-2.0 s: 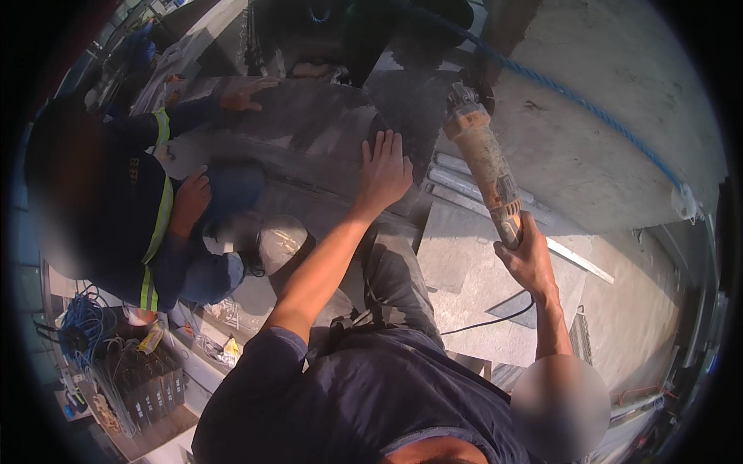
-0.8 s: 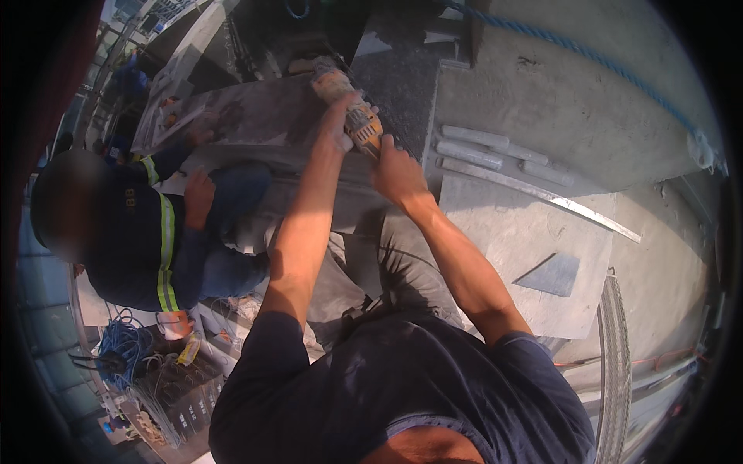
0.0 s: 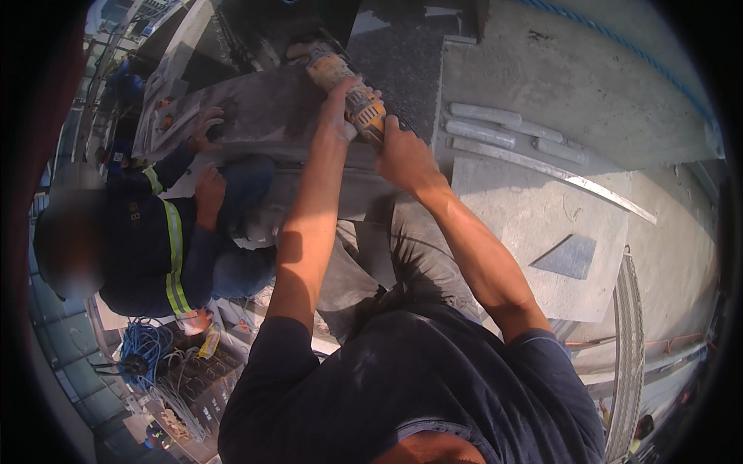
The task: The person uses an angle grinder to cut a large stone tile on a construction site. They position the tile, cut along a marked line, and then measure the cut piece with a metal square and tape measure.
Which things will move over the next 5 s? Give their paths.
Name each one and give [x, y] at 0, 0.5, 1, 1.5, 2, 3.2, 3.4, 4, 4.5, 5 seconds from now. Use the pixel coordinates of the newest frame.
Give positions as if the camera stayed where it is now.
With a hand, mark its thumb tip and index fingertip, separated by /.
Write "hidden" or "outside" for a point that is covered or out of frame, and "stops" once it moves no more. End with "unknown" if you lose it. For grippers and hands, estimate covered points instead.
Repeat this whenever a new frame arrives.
orange angle grinder: [352, 95] [353, 96] [351, 92] [344, 110] [321, 144] [311, 127] [312, 129] [307, 130] [315, 127] [307, 124]
left hand: [357, 78]/[360, 82] [359, 76]/[361, 82] [357, 75]/[360, 80] [344, 89]/[349, 91] [316, 117]/[318, 117] [302, 116]/[310, 107] [299, 113]/[309, 105] [298, 113]/[308, 107] [298, 107]/[311, 105] [302, 99]/[313, 101]
right hand: [386, 154]/[392, 133] [387, 152]/[393, 132] [385, 149]/[392, 131] [389, 183]/[399, 156] [413, 153]/[412, 161] outside [409, 14]/outside [405, 2]/outside [411, 67]/[413, 47] [360, 216]/[367, 160]

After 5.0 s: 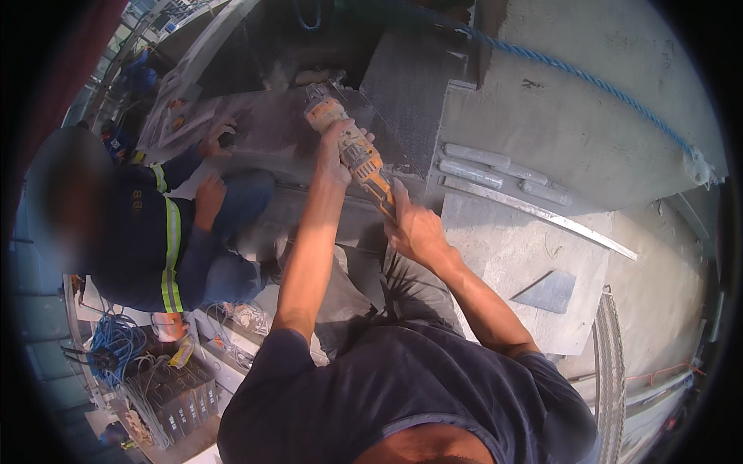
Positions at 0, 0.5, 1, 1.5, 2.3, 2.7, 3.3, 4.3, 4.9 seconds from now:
left hand: [346, 120]/[352, 124] [352, 119]/[353, 121] [357, 118]/[358, 120] [360, 121]/[358, 124] [361, 120]/[358, 124] [360, 121]/[359, 124] [365, 124]/[364, 129] [367, 122]/[367, 127] [361, 112]/[363, 120]
right hand: [385, 227]/[397, 180] [369, 208]/[385, 188] [372, 204]/[380, 183] [375, 198]/[382, 178] [376, 195]/[383, 178] [377, 195]/[384, 178] [378, 194]/[387, 173] [385, 197]/[392, 175] [376, 188]/[386, 164]

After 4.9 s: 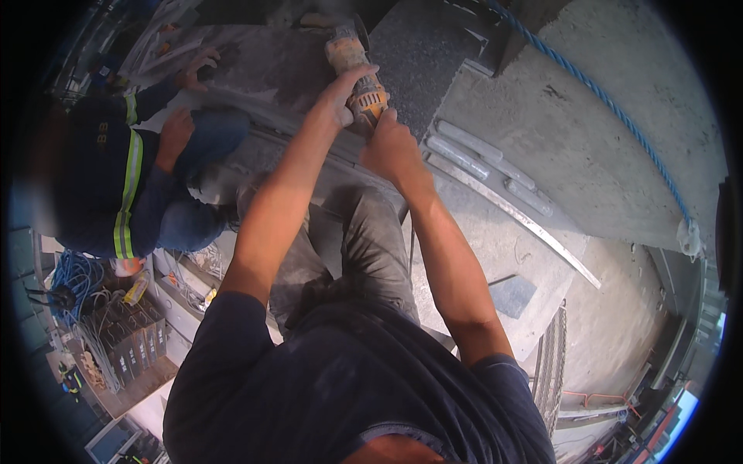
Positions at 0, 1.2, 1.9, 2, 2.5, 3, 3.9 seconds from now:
orange angle grinder: [359, 81] [364, 90] [360, 91] [364, 90] [368, 104] stops
left hand: [375, 67]/[373, 76] [382, 77]/[379, 83] [378, 76]/[375, 83] [383, 78]/[379, 85] [385, 94]/[381, 98] [382, 83]/[378, 90] [379, 82]/[375, 89]
right hand: [370, 149]/[386, 126] [380, 154]/[390, 140] [376, 156]/[389, 137] [382, 155]/[392, 139] [384, 176]/[397, 156] [380, 165]/[393, 144] [382, 177]/[395, 156]

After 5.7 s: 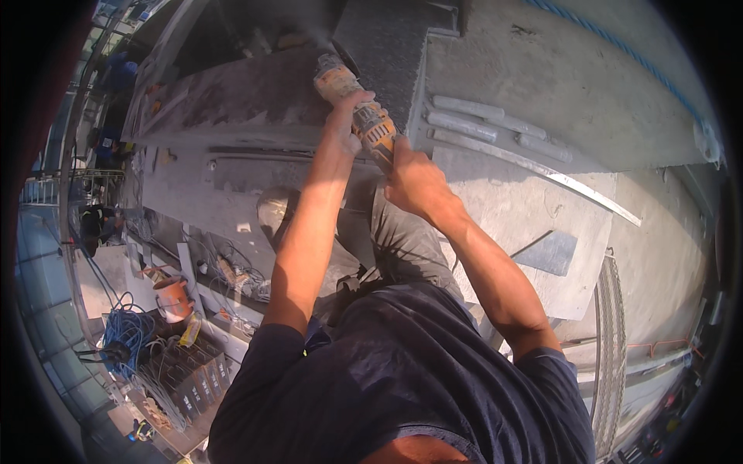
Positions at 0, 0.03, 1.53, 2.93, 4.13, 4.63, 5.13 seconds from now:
left hand: [368, 92]/[366, 96] [368, 93]/[366, 96] [370, 87]/[367, 92] [377, 100]/[375, 105] stops
right hand: [391, 184]/[402, 154] [390, 184]/[402, 154] [392, 178]/[402, 152] [406, 192]/[412, 169] [404, 190]/[412, 165] [407, 195]/[415, 169] [408, 194]/[415, 170]

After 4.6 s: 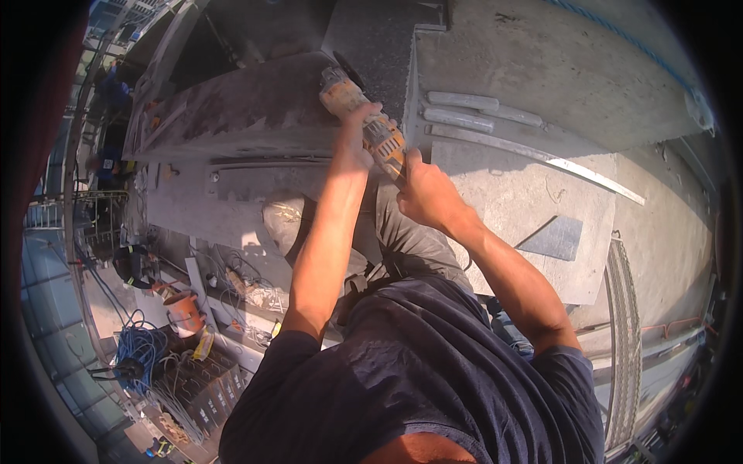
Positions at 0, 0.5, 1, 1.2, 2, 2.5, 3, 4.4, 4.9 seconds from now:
orange angle grinder: [368, 121] [369, 121] [371, 125] [374, 127] [375, 129] [376, 129] [379, 133] [381, 135] [384, 139]
left hand: [376, 104]/[374, 110] [377, 104]/[376, 109] [380, 107]/[378, 112] [383, 111]/[379, 114] [383, 112]/[381, 116] [383, 112]/[382, 116] [388, 117]/[386, 121] [388, 116]/[387, 120] [392, 121]/[392, 125]
right hand: [409, 193]/[415, 166] [410, 192]/[415, 168] [415, 197]/[419, 173] [417, 203]/[422, 179] [418, 204]/[424, 182] [416, 203]/[423, 181] [422, 209]/[428, 186] [423, 209]/[430, 187] [428, 217]/[434, 193]

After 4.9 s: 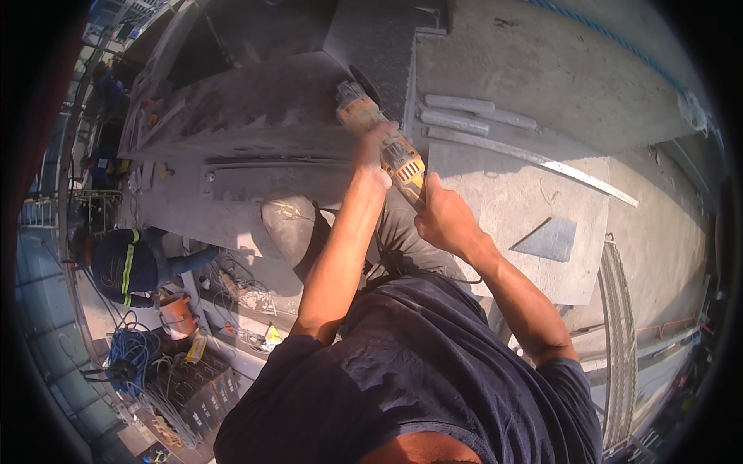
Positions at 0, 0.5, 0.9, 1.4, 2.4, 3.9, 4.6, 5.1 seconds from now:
orange angle grinder: [384, 139] [383, 137] [384, 141] [385, 139] [339, 148] [327, 108] [361, 266] [399, 260]
left hand: [392, 122]/[392, 127] [390, 120]/[389, 125] [391, 123]/[390, 127] [392, 123]/[391, 129] [331, 123]/[340, 118] [329, 53]/[336, 55] [346, 264]/[344, 240] [400, 247]/[396, 239]
right hand: [426, 216]/[432, 193] [423, 211]/[429, 190] [425, 217]/[432, 194] [425, 215]/[431, 194] [387, 221]/[397, 180] [499, 230]/[517, 223] [496, 221]/[514, 215] [436, 299]/[439, 265]

